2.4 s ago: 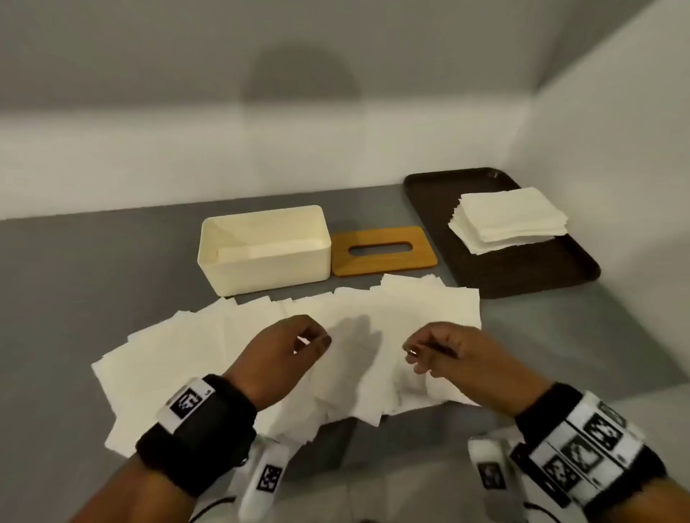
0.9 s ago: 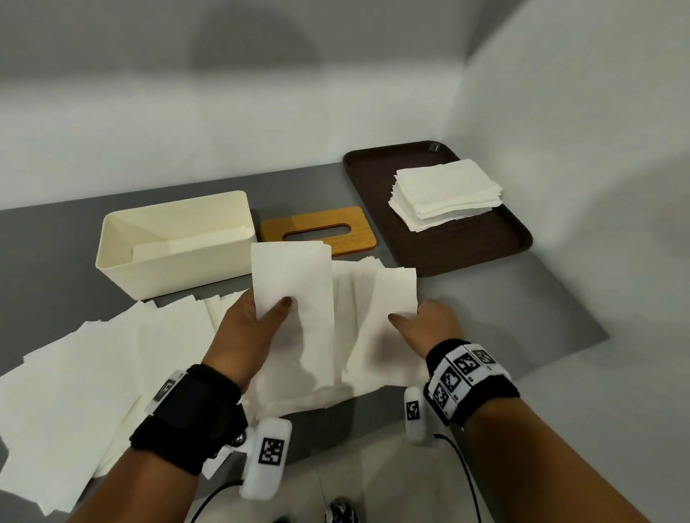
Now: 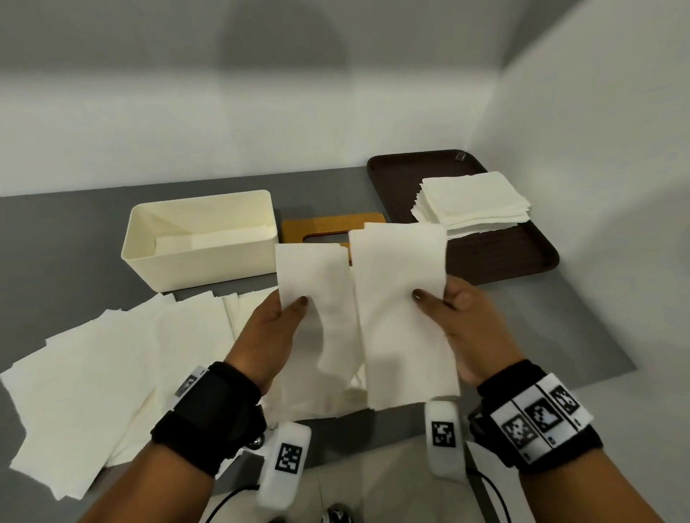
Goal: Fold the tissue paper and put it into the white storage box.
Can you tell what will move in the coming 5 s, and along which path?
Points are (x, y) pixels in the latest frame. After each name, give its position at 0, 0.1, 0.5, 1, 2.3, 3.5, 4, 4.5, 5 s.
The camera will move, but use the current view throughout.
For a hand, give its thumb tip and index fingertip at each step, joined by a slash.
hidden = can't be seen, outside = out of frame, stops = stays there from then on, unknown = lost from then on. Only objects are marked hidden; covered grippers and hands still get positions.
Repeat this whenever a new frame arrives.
stack of folded white tissues: (318, 324) (356, 318) (327, 318) (332, 325) (202, 208) (214, 240) stops
stack of folded white tissues: hidden hidden hidden hidden hidden (378, 330) (378, 330) (378, 330) (303, 328)
left hand: (301, 296)/(317, 288) (305, 283)/(322, 277) (322, 299)/(327, 287) (323, 303)/(336, 297) (145, 211)/(140, 195) (297, 288)/(289, 287) (349, 338)/(338, 334) (351, 327)/(339, 332) (285, 289)/(294, 286)
right hand: (413, 293)/(408, 284) (386, 293)/(382, 286) (357, 285)/(359, 275) (350, 244)/(341, 257) (294, 281)/(294, 282) (399, 318)/(411, 317) (383, 329)/(407, 334) (409, 320)/(418, 305) (342, 303)/(354, 293)

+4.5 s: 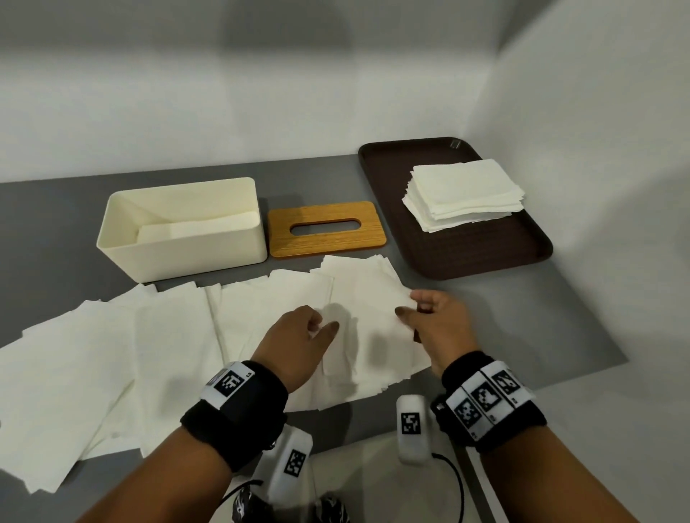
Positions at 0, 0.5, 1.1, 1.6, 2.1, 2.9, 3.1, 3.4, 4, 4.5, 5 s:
stack of folded white tissues: (372, 321) (287, 320) (200, 312) (202, 312) (275, 291) (275, 292) (260, 306) (259, 309) (238, 312) (245, 316) (301, 293)
left hand: (334, 318)/(323, 324) (264, 279)/(274, 276) (166, 287)/(181, 272) (163, 281)/(182, 263) (193, 265)/(221, 257) (175, 271)/(206, 263) (184, 266)/(214, 260) (220, 289)/(234, 272) (214, 294)/(221, 275) (221, 298)/(230, 282) (235, 275)/(254, 267)
right hand: (395, 312)/(405, 296) (325, 294)/(339, 284) (285, 294)/(291, 284) (315, 278)/(313, 261) (276, 246)/(269, 214) (274, 246)/(257, 235) (255, 252)/(249, 255) (255, 256)/(256, 267) (346, 314)/(385, 308) (380, 301)/(382, 297) (346, 271)/(338, 246)

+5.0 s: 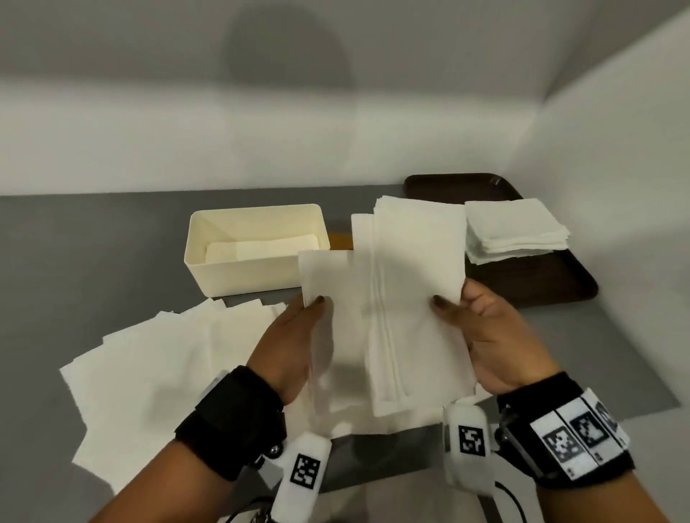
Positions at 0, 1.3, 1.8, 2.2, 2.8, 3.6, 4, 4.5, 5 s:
stack of folded white tissues: (372, 318) (313, 302) (323, 322) (324, 320) (294, 224) (264, 242) stops
stack of folded white tissues: hidden hidden hidden hidden hidden (239, 373) (239, 373) (239, 368) (227, 350)
left hand: (322, 298)/(336, 291) (315, 287)/(317, 272) (280, 342)/(275, 316) (288, 327)/(278, 309) (181, 246)/(181, 257) (182, 258)/(180, 262) (206, 348)/(196, 352) (224, 359)/(206, 363) (220, 330)/(226, 323)
right hand: (435, 303)/(422, 278) (340, 345)/(338, 326) (370, 334)/(372, 310) (361, 333)/(363, 308) (340, 220)/(338, 209) (295, 215)/(317, 208) (277, 342)/(299, 353) (255, 352)/(267, 357) (319, 336)/(333, 340)

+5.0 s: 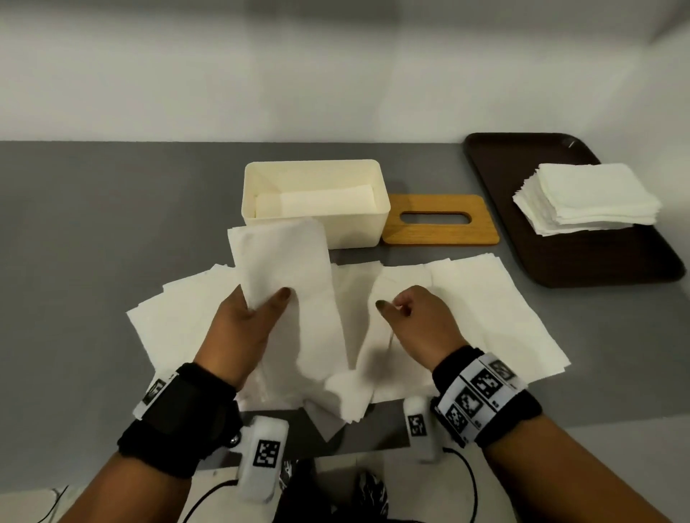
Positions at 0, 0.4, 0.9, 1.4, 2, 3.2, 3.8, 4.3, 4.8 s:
stack of folded white tissues: (293, 307) (259, 293) (264, 298) (338, 292) (332, 280) (306, 287) (349, 279) (341, 269) (324, 261)
left hand: (283, 287)/(286, 280) (256, 277)/(261, 270) (255, 273)/(263, 260) (291, 255)/(313, 261) (326, 264)/(332, 266) (287, 257)/(295, 240) (341, 247)/(346, 240) (334, 254)/(337, 242) (325, 239)/(330, 233)
right hand: (377, 300)/(390, 306) (376, 306)/(413, 328) (372, 303)/(370, 301) (361, 261)/(347, 242) (395, 254)/(399, 255) (447, 277)/(436, 266) (381, 241)/(392, 231) (402, 222)/(380, 227) (337, 284)/(340, 266)

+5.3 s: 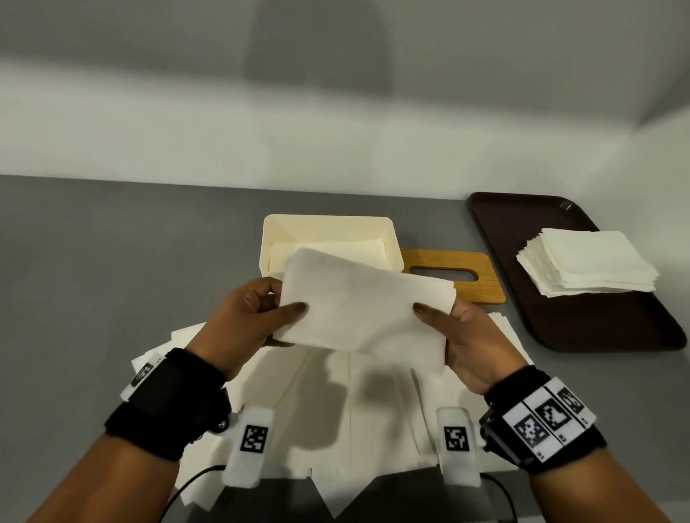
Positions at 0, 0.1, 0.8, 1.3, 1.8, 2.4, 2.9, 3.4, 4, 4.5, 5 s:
stack of folded white tissues: (367, 308) (358, 294) (331, 242) (330, 255) stops
stack of folded white tissues: hidden hidden hidden hidden (322, 404) (333, 381) (297, 363) (265, 355) (279, 358) (353, 359) (356, 363)
left hand: (300, 305)/(297, 301) (295, 290)/(293, 287) (265, 263)/(263, 259) (262, 275)/(260, 279) (288, 371)/(283, 376) (316, 371)/(283, 351) (293, 344)/(298, 334) (258, 333)/(265, 317) (256, 323)/(277, 314) (327, 320)/(346, 313) (343, 334)/(351, 322)
right hand: (417, 308)/(407, 287) (406, 304)/(398, 282) (361, 246)/(359, 231) (379, 234)/(392, 224) (333, 357)/(369, 366) (332, 358)/(326, 346) (375, 361)/(387, 352) (355, 386)/(383, 376) (399, 348)/(393, 344) (369, 344)/(363, 325) (456, 376)/(485, 369)

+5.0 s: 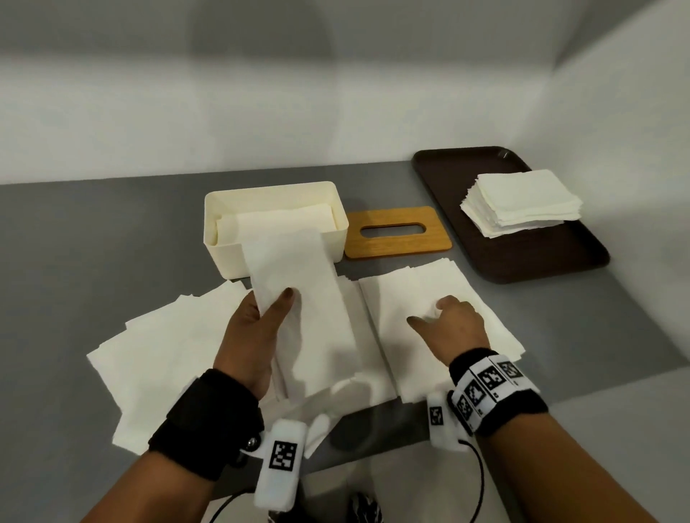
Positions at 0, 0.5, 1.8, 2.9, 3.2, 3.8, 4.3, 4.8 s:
stack of folded white tissues: (303, 313) (317, 321) (336, 310) (292, 201) (277, 212) (278, 224) stops
left hand: (290, 290)/(298, 280) (300, 296)/(308, 282) (336, 286)/(332, 268) (199, 237)/(203, 238) (207, 240)/(209, 240) (239, 241)/(234, 243) (393, 322)/(385, 321) (419, 329)/(411, 326)
right hand: (409, 318)/(436, 309) (410, 316)/(425, 306) (346, 268)/(343, 277) (340, 200)/(339, 190) (315, 203)/(314, 194) (369, 205)/(376, 199) (444, 308)/(458, 299) (454, 315)/(476, 308)

